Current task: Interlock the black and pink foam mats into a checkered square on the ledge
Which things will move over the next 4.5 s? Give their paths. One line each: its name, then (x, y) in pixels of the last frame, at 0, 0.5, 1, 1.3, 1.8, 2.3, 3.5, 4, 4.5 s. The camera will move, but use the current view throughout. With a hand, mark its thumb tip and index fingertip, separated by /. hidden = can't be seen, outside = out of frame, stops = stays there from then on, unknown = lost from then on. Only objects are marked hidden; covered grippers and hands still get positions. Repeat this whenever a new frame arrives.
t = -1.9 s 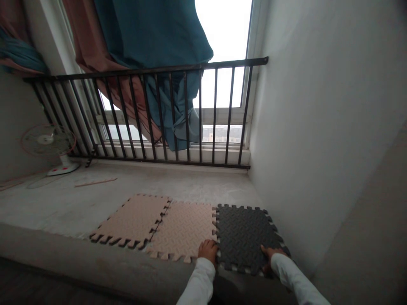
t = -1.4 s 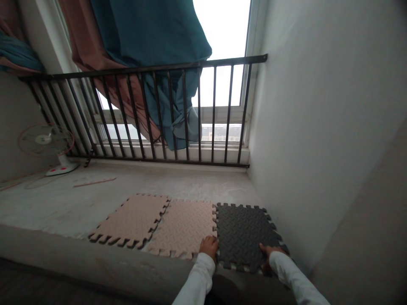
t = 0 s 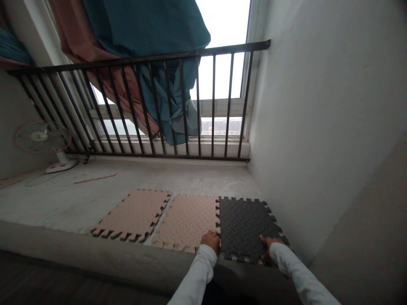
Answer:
pink foam mat: (134, 213) (134, 213) (134, 213) (134, 213) (134, 213) (134, 213) (153, 204) (242, 200) (241, 199)
left hand: (218, 242)/(220, 242) (221, 250)/(222, 244) (224, 241)/(220, 225) (223, 229)/(220, 222) (222, 212)/(218, 206) (223, 209)/(220, 200) (175, 207)/(179, 203) (226, 223)/(219, 207) (211, 240)/(204, 222)

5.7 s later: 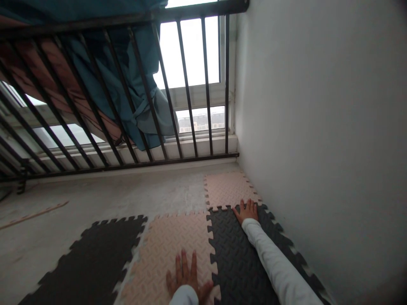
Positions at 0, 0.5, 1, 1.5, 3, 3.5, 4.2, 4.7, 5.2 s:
black foam mat: (92, 261) (92, 261) (92, 261) (90, 270) (184, 196) stops
left hand: (205, 281)/(194, 254) (204, 280)/(194, 253) (209, 283)/(195, 252) outside/(119, 290) (208, 207)/(209, 200) (208, 206)/(210, 202) (206, 207)/(204, 201) (188, 214)/(176, 207) (190, 220)/(179, 209)
right hand: (234, 208)/(243, 200) (214, 212)/(220, 201) (212, 219)/(215, 208) (214, 219)/(216, 209) (237, 217)/(240, 207) (238, 217)/(240, 207) (237, 217)/(240, 207) (238, 218)/(241, 207) (212, 195)/(214, 187)

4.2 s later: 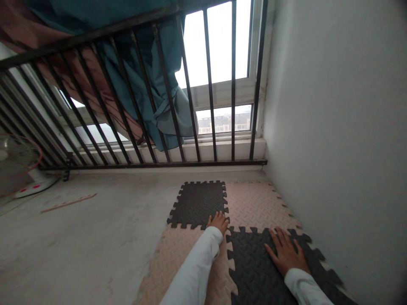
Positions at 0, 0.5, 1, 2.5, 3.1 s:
left hand: (225, 223)/(222, 215) (204, 228)/(191, 216) (205, 235)/(194, 218) (205, 236)/(194, 219) (205, 264)/(206, 243)
right hand: (266, 245)/(269, 230) (267, 245)/(270, 230) (232, 209)/(234, 199) (212, 205)/(218, 195) (226, 290)/(228, 260)

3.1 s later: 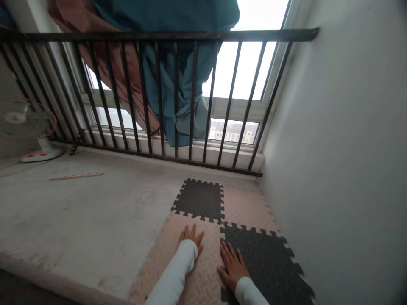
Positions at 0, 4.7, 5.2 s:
pink foam mat: (184, 258) (205, 203) (209, 195)
left hand: (201, 247)/(202, 232) (213, 219)/(212, 217) (212, 193)/(210, 194)

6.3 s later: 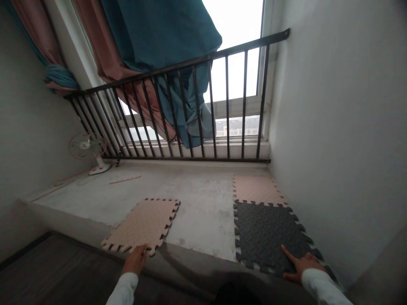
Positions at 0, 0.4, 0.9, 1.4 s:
pink foam mat: (144, 225) (149, 219) (173, 197) (173, 197)
left hand: (144, 252)/(148, 248) (150, 231)/(150, 232) (241, 206)/(235, 199) (243, 186)/(242, 185)
right hand: (289, 274)/(283, 246) (289, 277)/(284, 246) (292, 286)/(283, 250) (288, 269)/(283, 253)

